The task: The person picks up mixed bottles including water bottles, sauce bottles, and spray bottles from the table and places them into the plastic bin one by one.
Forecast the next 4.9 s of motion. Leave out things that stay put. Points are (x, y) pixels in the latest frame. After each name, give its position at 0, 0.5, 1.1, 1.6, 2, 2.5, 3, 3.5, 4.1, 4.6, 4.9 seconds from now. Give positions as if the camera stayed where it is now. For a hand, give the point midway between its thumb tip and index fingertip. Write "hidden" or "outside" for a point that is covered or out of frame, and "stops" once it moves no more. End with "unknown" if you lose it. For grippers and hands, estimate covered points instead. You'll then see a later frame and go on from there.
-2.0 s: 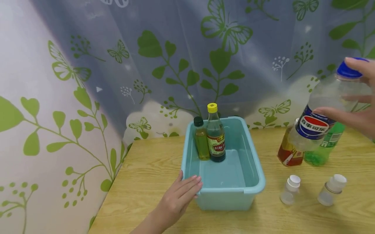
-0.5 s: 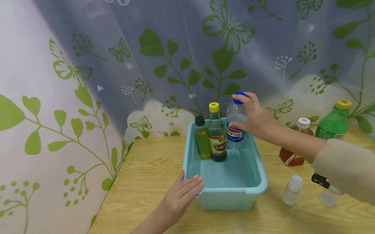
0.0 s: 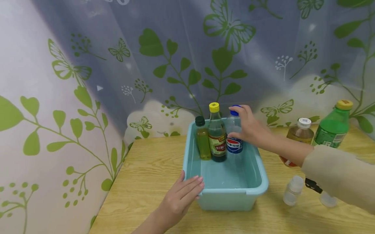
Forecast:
clear Pepsi bottle with blue cap: (235, 133) (234, 141) stops
right hand: (228, 122) (227, 127) (223, 125) (232, 117) (245, 110) (263, 105) (280, 103) (291, 102) (306, 100) (314, 104) (317, 106)

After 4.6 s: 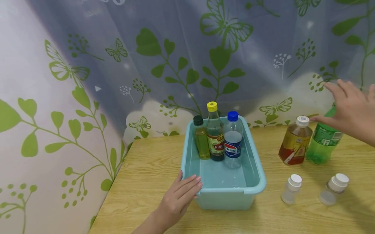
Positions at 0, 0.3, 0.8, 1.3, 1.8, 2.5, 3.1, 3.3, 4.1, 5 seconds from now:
green Sprite bottle with yellow cap: (327, 132) (327, 132) (327, 132) (327, 132) (326, 131) (325, 130) (328, 129) (332, 127) (345, 119) (346, 114)
right hand: (312, 102) (316, 104) (326, 105) (326, 110) (321, 109) (319, 110) (324, 109) (326, 107) (336, 98) (337, 92)

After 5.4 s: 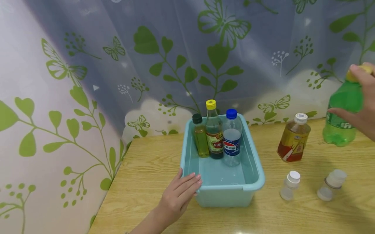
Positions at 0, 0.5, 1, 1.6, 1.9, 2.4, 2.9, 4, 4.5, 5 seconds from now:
green Sprite bottle with yellow cap: (345, 107) (333, 101) (316, 96) (280, 93) (263, 98) (242, 101) (221, 110) (199, 123) (195, 130) (197, 137)
right hand: (335, 88) (322, 86) (306, 81) (272, 83) (256, 83) (231, 89) (210, 96) (189, 104) (184, 110) (186, 121)

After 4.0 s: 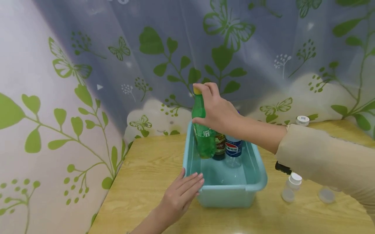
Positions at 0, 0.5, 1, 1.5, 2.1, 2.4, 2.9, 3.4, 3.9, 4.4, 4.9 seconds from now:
green Sprite bottle with yellow cap: (203, 124) (198, 130) (200, 138) (203, 142) stops
right hand: (193, 104) (188, 111) (189, 121) (193, 124) (195, 121) (198, 122) (203, 124) (213, 123) (220, 123) (230, 124) (243, 124)

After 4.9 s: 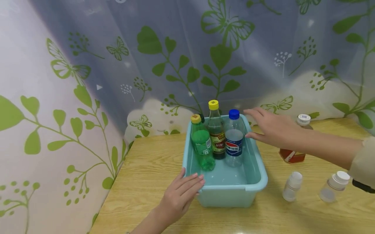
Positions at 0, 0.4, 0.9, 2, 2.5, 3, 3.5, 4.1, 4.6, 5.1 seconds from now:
amber iced tea bottle with white cap: (296, 140) (296, 140) (296, 140) (296, 140) (296, 140) (288, 139) (288, 139) (291, 140) (291, 137) (288, 132)
right hand: (243, 123) (253, 122) (264, 121) (290, 124) (295, 126) (292, 129) (290, 130) (292, 130) (294, 126) (294, 120)

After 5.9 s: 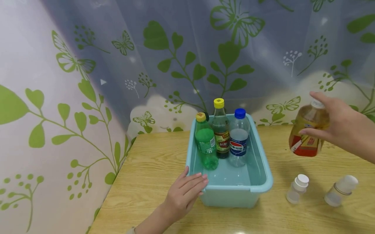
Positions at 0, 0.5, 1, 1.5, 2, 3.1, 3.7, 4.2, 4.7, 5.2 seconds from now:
amber iced tea bottle with white cap: (309, 129) (307, 118) (302, 114) (288, 110) (264, 112) (234, 132) (223, 147) (224, 153) (224, 159) (225, 159)
right hand: (302, 114) (299, 104) (295, 99) (284, 96) (256, 97) (224, 119) (214, 135) (215, 140) stops

